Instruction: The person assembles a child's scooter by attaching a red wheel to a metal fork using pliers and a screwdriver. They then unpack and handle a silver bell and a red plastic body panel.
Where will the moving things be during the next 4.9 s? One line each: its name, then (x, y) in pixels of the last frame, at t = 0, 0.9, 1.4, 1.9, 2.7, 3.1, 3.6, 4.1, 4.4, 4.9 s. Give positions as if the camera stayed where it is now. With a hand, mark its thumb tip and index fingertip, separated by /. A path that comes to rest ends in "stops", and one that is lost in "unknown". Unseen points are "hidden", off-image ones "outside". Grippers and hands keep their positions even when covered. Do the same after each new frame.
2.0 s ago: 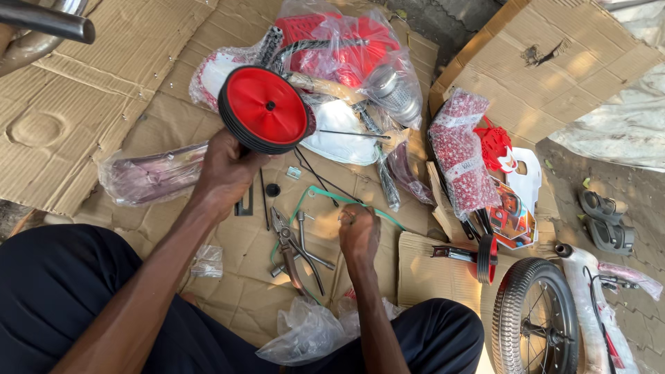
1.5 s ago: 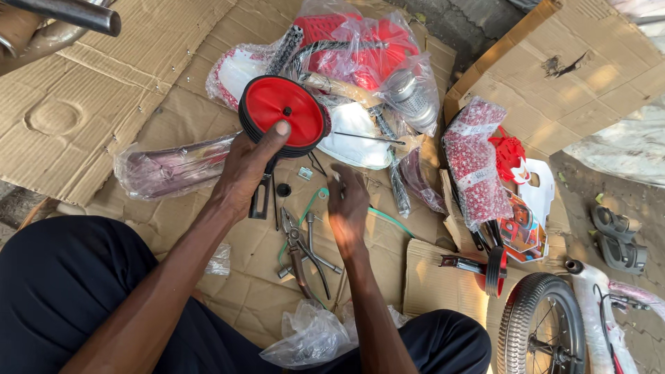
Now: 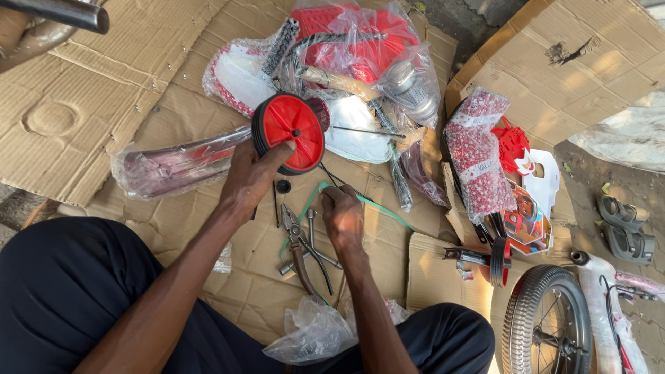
red training wheel with black bracket: (290, 134) (309, 151) (305, 161) (309, 168) (295, 137) (315, 147) (326, 171) (325, 167) stops
left hand: (290, 146)/(291, 149) (304, 165)/(299, 161) (303, 157)/(301, 159) (308, 151)/(299, 175) (294, 155)/(284, 141) (305, 168)/(304, 152) (322, 184)/(314, 178) (316, 176)/(314, 175) (316, 171)/(313, 175) (318, 180)/(310, 179)
right hand: (324, 196)/(324, 195) (319, 205)/(324, 207) (361, 181)/(357, 176) (327, 171)/(328, 161) (323, 209)/(322, 209) (326, 212)/(327, 215) (347, 175)/(345, 169) stops

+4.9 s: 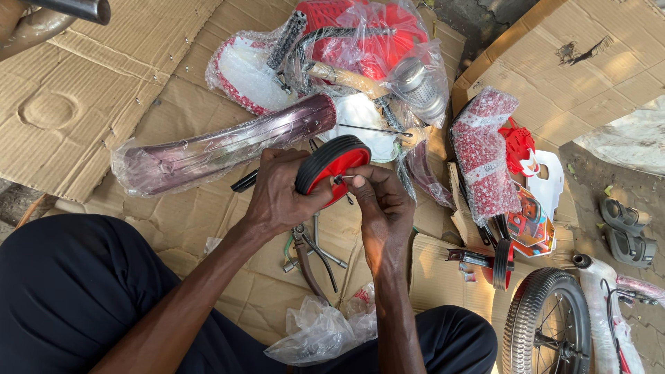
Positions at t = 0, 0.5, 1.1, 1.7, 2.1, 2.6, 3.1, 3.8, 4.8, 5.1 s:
red training wheel with black bracket: (332, 170) (337, 175) (330, 180) (328, 184) (325, 176) (290, 131) (308, 147) (303, 158) (300, 160) (302, 151)
small metal nut: (340, 179) (342, 184) (335, 185) (332, 188) (327, 183) (294, 135) (312, 153) (307, 166) (303, 168) (305, 158)
brown-handled pliers: (306, 250) (306, 250) (306, 250) (306, 250) (306, 250) (301, 243) (327, 227) (324, 221) (311, 225) (305, 218)
left hand: (327, 184)/(319, 183) (330, 190)/(320, 189) (324, 190)/(320, 191) (319, 192)/(311, 195) (323, 183)/(322, 181) (285, 134)/(285, 119) (305, 154)/(310, 130) (299, 167)/(304, 141) (300, 168)/(302, 150) (298, 158)/(299, 136)
right hand: (355, 180)/(354, 173) (352, 182)/(353, 174) (343, 178)/(345, 169) (341, 189)/(337, 180) (338, 192)/(331, 175) (299, 269)/(318, 241) (319, 270)/(309, 239) (320, 233)/(305, 243) (314, 233)/(300, 239) (308, 235)/(289, 238)

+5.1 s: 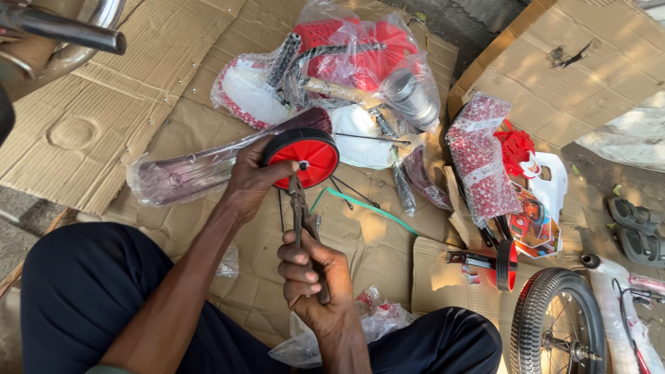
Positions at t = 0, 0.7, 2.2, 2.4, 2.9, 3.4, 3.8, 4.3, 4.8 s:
red training wheel with black bracket: (300, 159) (302, 187) (299, 195) (300, 197) (293, 198) (284, 184) (278, 164) (286, 173) (177, 190)
small metal nut: (303, 165) (306, 189) (305, 203) (302, 200) (297, 193) (291, 187) (283, 166) (291, 177) (185, 191)
brown-handled pliers: (301, 218) (321, 244) (321, 255) (322, 255) (304, 254) (308, 233) (324, 237) (332, 244) (285, 236)
left hand: (296, 166)/(297, 146) (287, 172)/(298, 172) (309, 159)/(322, 138) (315, 166)/(329, 139) (312, 163)/(324, 142) (282, 139)/(286, 135) (258, 122)/(276, 120) (264, 124)/(287, 116) (135, 154)/(174, 152)
right hand: (307, 235)/(289, 238) (317, 262)/(307, 274) (336, 274)/(310, 274) (341, 267)/(307, 276) (279, 290)/(297, 290) (318, 263)/(329, 253) (318, 259)/(320, 251) (321, 268)/(320, 260) (275, 245)/(273, 232)

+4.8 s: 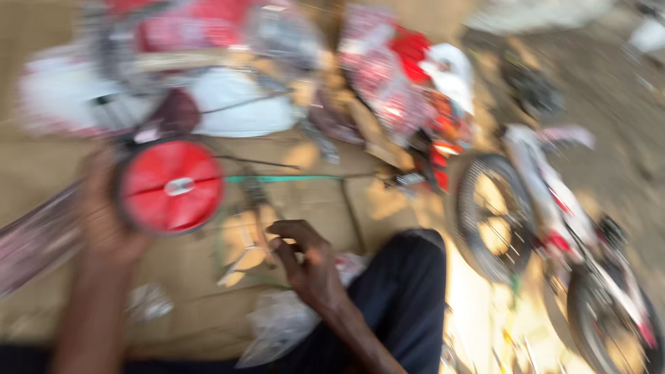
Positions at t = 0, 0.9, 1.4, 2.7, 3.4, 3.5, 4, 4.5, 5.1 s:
red training wheel with black bracket: (170, 186) hidden hidden (262, 172) (258, 178) (260, 178) (263, 184) (267, 189) (266, 170)
small metal nut: (179, 187) hidden hidden (267, 181) (261, 188) (264, 189) (265, 194) (269, 197) (270, 172)
red-handled pliers: hidden hidden hidden (255, 290) (242, 271) (242, 269) (243, 263) (255, 272) (280, 269)
right hand: (271, 241)/(268, 227) (443, 189)/(438, 191) (452, 286)/(475, 266) (265, 349)/(254, 282) (250, 329)/(242, 260) (249, 322)/(242, 258) (254, 298)/(245, 249) (281, 274)/(249, 251) (284, 282)/(281, 261)

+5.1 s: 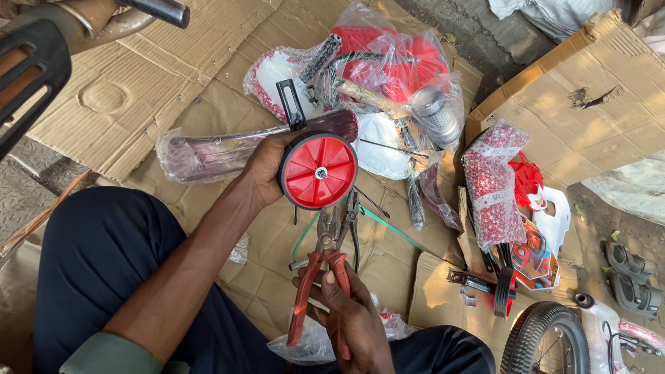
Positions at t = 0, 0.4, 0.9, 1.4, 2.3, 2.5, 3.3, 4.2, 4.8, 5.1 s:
red training wheel with black bracket: (318, 170) (310, 130) (316, 150) (332, 176) (327, 187) (326, 191) (363, 165) stops
small metal nut: (321, 172) (313, 130) (318, 152) (324, 165) (334, 189) hidden hidden hidden hidden (365, 177)
red-handled pliers: (325, 265) (292, 258) stops
small black hub cap: hidden (313, 182) (326, 182) (342, 181) (348, 191) (336, 193) (372, 175) (367, 178) (367, 179) (374, 181)
left hand: (305, 128)/(318, 133) (277, 88)/(305, 93) (298, 106)/(313, 111) (339, 135)/(341, 134) (317, 113)/(325, 115) (320, 112)/(327, 117) (360, 195)/(363, 182) (357, 193)/(360, 177) (355, 193)/(364, 175) (358, 195)/(359, 180)
right hand: (327, 278)/(320, 258) (297, 269)/(308, 247) (314, 208)/(312, 188) (342, 191)/(351, 176) (344, 201)/(350, 181) (339, 205)/(342, 185) (367, 189)/(381, 173) (361, 189)/(371, 173) (362, 192)/(374, 176) (369, 191)/(385, 175)

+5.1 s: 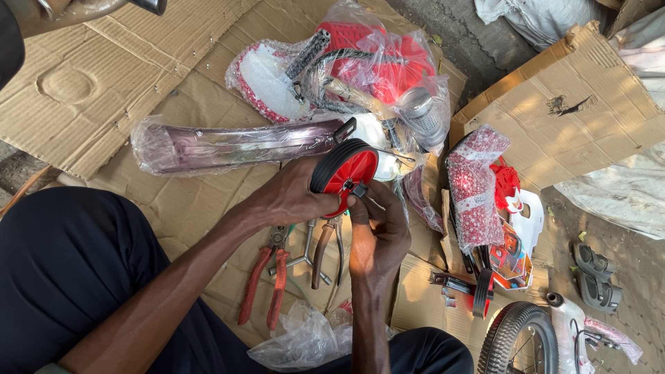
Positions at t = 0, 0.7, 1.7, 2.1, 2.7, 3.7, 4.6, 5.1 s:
small black hub cap: (359, 191) (362, 191) (367, 191) (382, 198) (385, 207) (365, 195) (355, 192) (353, 188)
right hand: (352, 200)/(369, 183) (356, 205)/(373, 186) (363, 201)/(371, 187) (368, 195)/(379, 190) (365, 197)/(381, 199) (354, 205)/(372, 185) (349, 203)/(365, 187) (347, 198)/(361, 181)

